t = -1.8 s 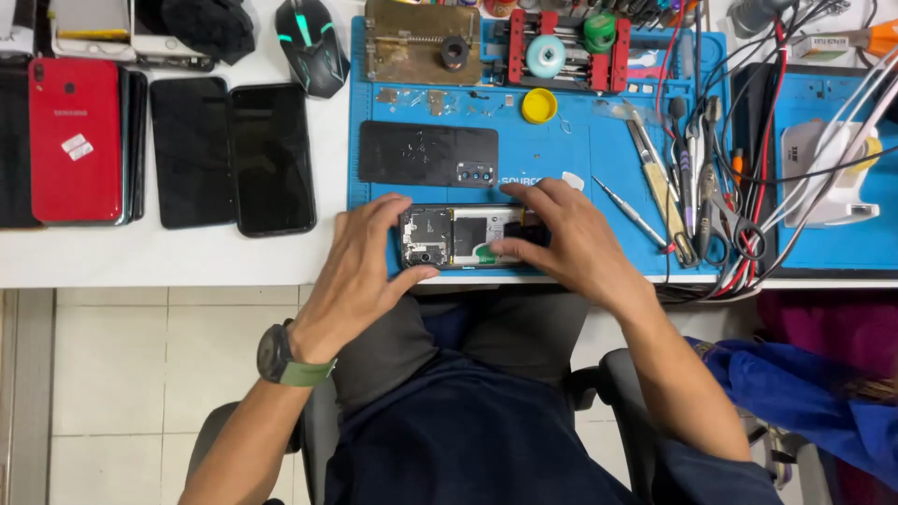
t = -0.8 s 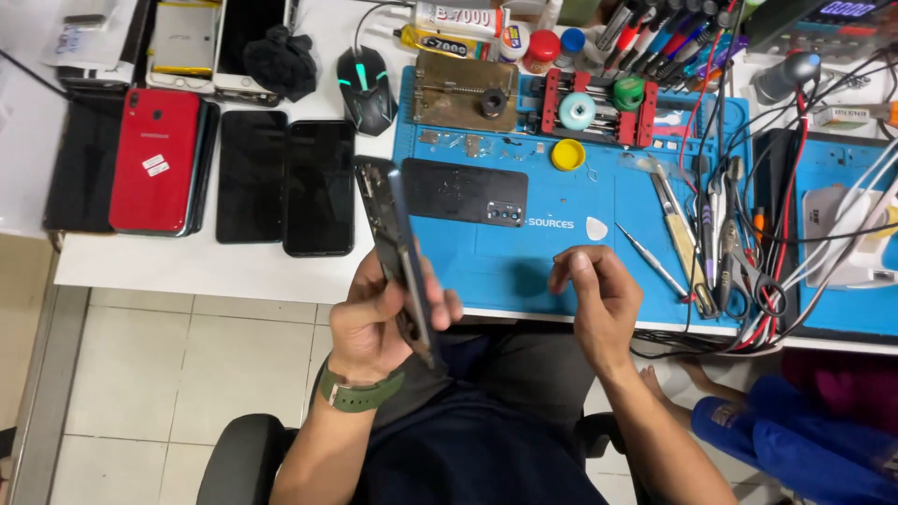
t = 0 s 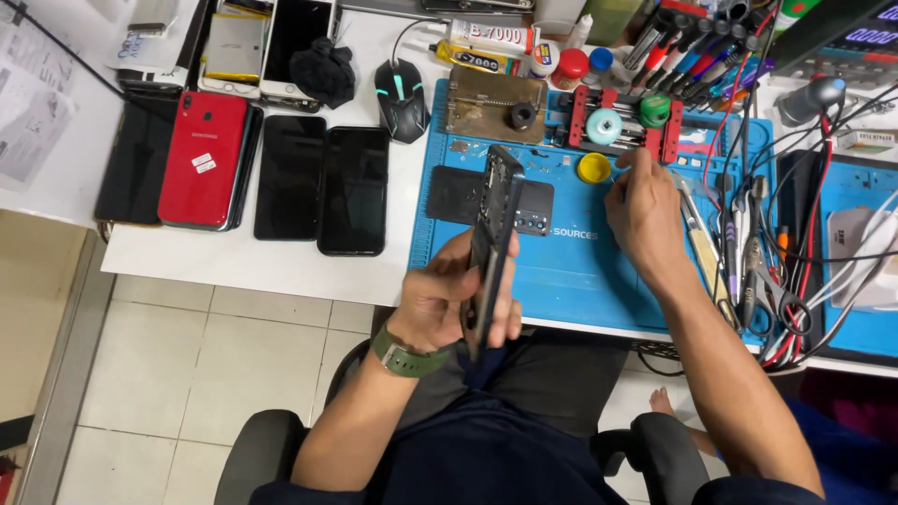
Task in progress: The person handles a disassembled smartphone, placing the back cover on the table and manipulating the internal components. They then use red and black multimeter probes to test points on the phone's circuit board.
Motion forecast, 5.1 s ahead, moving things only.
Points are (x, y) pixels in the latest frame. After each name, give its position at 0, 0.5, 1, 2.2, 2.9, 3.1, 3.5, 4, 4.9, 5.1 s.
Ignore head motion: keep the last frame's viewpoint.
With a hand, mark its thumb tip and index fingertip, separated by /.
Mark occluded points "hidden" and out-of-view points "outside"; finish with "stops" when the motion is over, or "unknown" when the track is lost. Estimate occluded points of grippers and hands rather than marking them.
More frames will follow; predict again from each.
disassembled smartphone: (491, 250) (506, 280) (504, 276) (447, 239) (437, 236) (433, 236) (376, 251) (373, 253) (365, 221) (339, 237)
metal SIM ejector pin: hidden (617, 217) (589, 279) (508, 289) (512, 284) (509, 284) hidden hidden hidden hidden
left hand: (477, 280)/(519, 250) (504, 300)/(459, 203) (528, 294)/(452, 220) (400, 191)/(461, 206) (390, 193)/(453, 202) (385, 194)/(448, 200) (336, 234)/(396, 199) (368, 239)/(387, 208) (296, 219)/(377, 179) (289, 254)/(362, 199)
right hand: (621, 189)/(624, 165) (627, 223)/(623, 220) (591, 285)/(612, 279) (518, 287)/(534, 298) (528, 287)/(538, 290) (524, 286)/(534, 289) (495, 301)/(494, 288) (499, 292)/(478, 291) (455, 291)/(454, 281) (447, 285)/(445, 286)

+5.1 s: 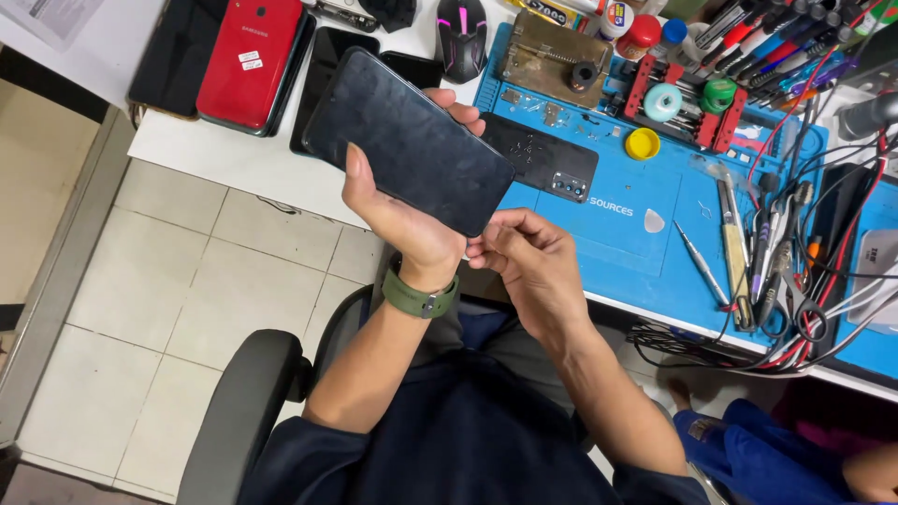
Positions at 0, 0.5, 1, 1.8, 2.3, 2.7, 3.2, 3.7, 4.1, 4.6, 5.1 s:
disassembled smartphone: (408, 143) (317, 188) (260, 162) (442, 39) (389, 143) (392, 150) (387, 150) (395, 151) (462, 171) (470, 163) (465, 161)
left hand: (357, 149)/(438, 109) (327, 246)/(351, 160) (218, 181)/(300, 100) (374, 9)/outside (329, 121)/(385, 93) (339, 125)/(394, 104) (338, 130)/(388, 106) (340, 128)/(395, 103) (407, 125)/(469, 118) (415, 123)/(471, 118) (422, 130)/(473, 121)
right hand: (488, 228)/(485, 228) (436, 232)/(435, 226) (438, 199)/(436, 197) (558, 161)/(559, 164) (568, 143)/(572, 148) (560, 140)/(569, 146) (554, 162)/(521, 142) (544, 161)/(515, 153) (553, 165)/(537, 153) (520, 222)/(514, 194) (521, 229)/(518, 205)

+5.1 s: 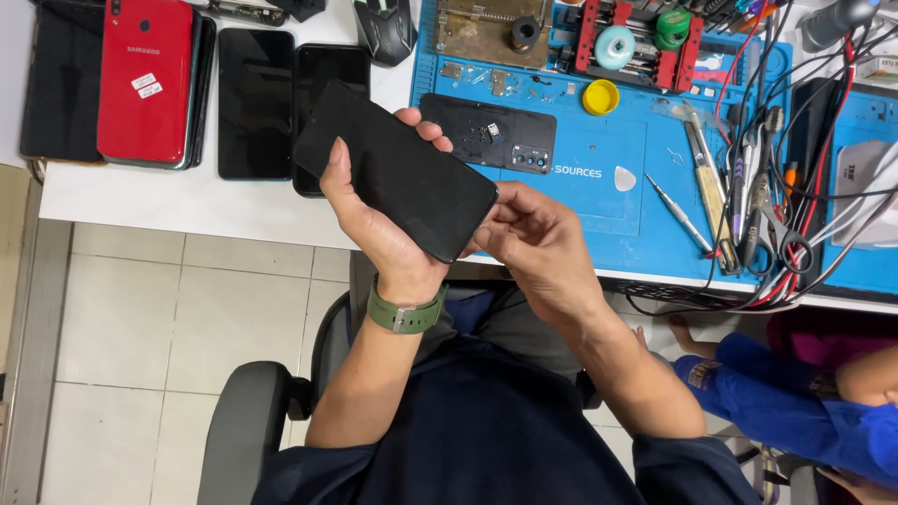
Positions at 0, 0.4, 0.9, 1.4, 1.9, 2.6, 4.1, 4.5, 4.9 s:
disassembled smartphone: (397, 171) (397, 176) (415, 179) (449, 196) (491, 214) (523, 121) (529, 179) (495, 165) (546, 173)
left hand: (339, 147)/(397, 124) (361, 152)/(424, 140) (432, 153)/(452, 161) (507, 192)/(484, 174) (540, 241)/(516, 203) (575, 135)/(539, 120) (567, 135)/(547, 128) (469, 100)/(566, 125) (607, 176)/(524, 79)
right hand: (476, 232)/(468, 204) (485, 236)/(481, 216) (508, 249)/(502, 218) (508, 291)/(512, 269) (506, 310)/(503, 297) (527, 214)/(523, 201) (630, 121)/(620, 96) (638, 117)/(626, 95) (612, 156)/(612, 100)

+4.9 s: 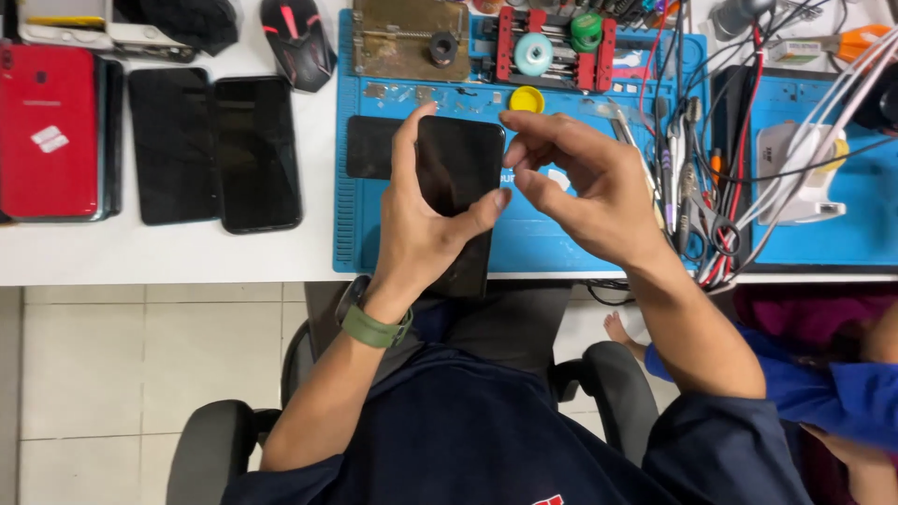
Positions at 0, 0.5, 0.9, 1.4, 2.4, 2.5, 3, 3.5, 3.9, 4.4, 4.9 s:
disassembled smartphone: (456, 196) (459, 198) (464, 192) (465, 184) (459, 208) (461, 208) (464, 217) (444, 222) (422, 207) (428, 109) (398, 138)
left hand: (510, 195)/(425, 105) (488, 238)/(420, 122) (487, 229)/(447, 120) (471, 223)/(485, 122) (451, 247)/(477, 129) (452, 248)/(478, 129) (458, 252)/(489, 140) (443, 248)/(491, 143) (444, 235)/(498, 134) (375, 137)/(204, 89) (421, 108)/(387, 89)
right hand: (516, 174)/(507, 121) (496, 202)/(485, 156) (510, 209)/(501, 191) (513, 208)/(504, 202) (516, 236)/(478, 161) (517, 236)/(475, 165) (519, 228)/(483, 178) (501, 181)/(489, 182) (480, 214)/(481, 136) (501, 110)/(506, 113) (477, 201)/(463, 161)

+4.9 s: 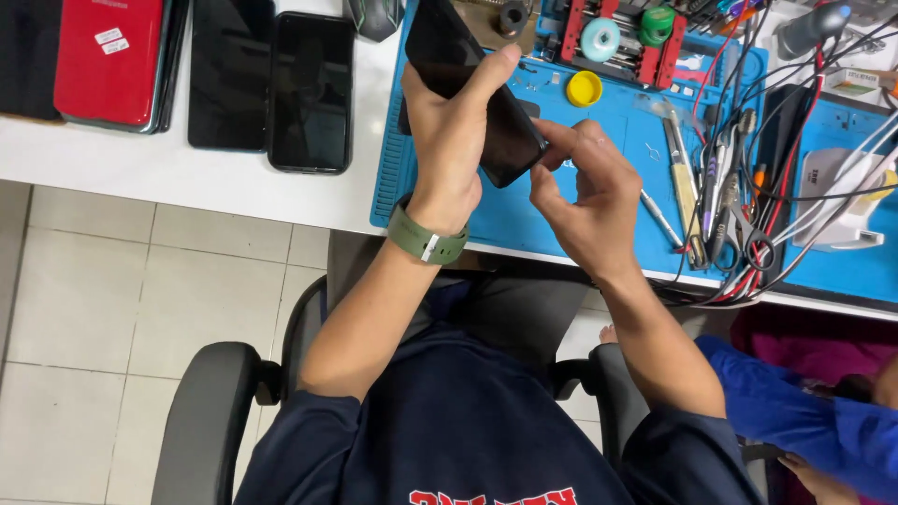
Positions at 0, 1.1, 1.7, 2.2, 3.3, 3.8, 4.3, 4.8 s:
disassembled smartphone: (474, 87) (486, 73) (524, 91) (514, 100) (442, 123) (445, 138) (448, 140) (426, 146)
thin dark phone frame: hidden hidden hidden hidden (439, 126) (443, 142) (447, 144) (486, 143)
black motherboard cover plate: hidden hidden hidden hidden (448, 192) (469, 194) (475, 196) (454, 200)
left hand: (508, 57)/(470, 37) (536, 100)/outside (561, 128)/(485, 7) (543, 131)/(488, 21) (423, 72)/(467, 18) (394, 103)/(417, 43) (394, 112)/(411, 46) (367, 109)/(389, 50)
right hand: (538, 164)/(534, 121) (530, 199)/(521, 190) (519, 190)/(516, 182) (523, 145)/(551, 66) (484, 248)/(523, 126) (435, 238)/(500, 140) (449, 236)/(508, 142) (508, 214)/(538, 145)

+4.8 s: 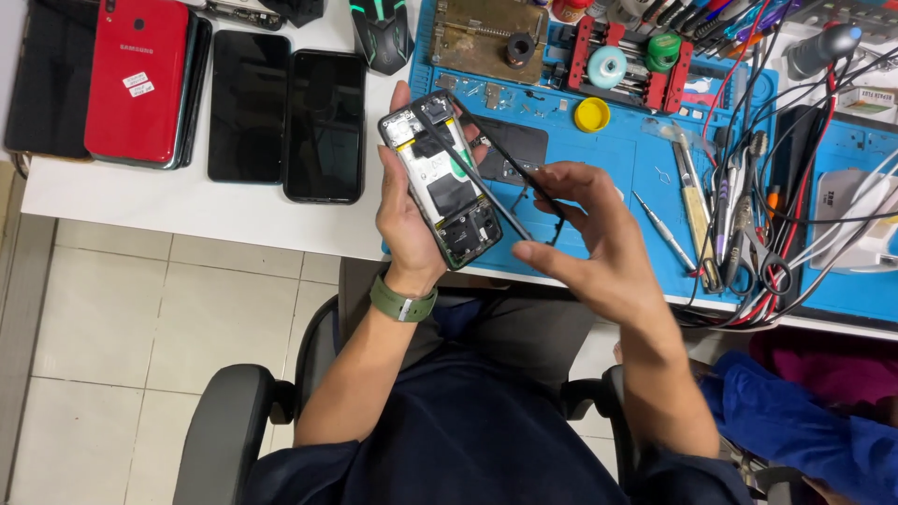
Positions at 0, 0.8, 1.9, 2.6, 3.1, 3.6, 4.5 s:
disassembled smartphone: (439, 181) (325, 176) (298, 192) (370, 198) (474, 290) (483, 222) (468, 242)
thin dark phone frame: (498, 174) (535, 115) (474, 136) (483, 138) stops
black motherboard cover plate: (467, 233) (375, 231) (345, 243) (406, 256) (449, 327) (449, 200) (452, 229)
left hand: (382, 149)/(403, 90) (243, 150)/(274, 86) (207, 170)/(251, 111) (296, 167)/(354, 114) (458, 168)/(535, 199) (413, 307)/(460, 173) (403, 262)/(461, 202)
right hand: (521, 247)/(550, 180) (567, 205)/(597, 118) (461, 163)/(464, 109) (480, 153)/(459, 129) (510, 232)/(466, 213) (502, 285)/(553, 187) (471, 268)/(504, 210)

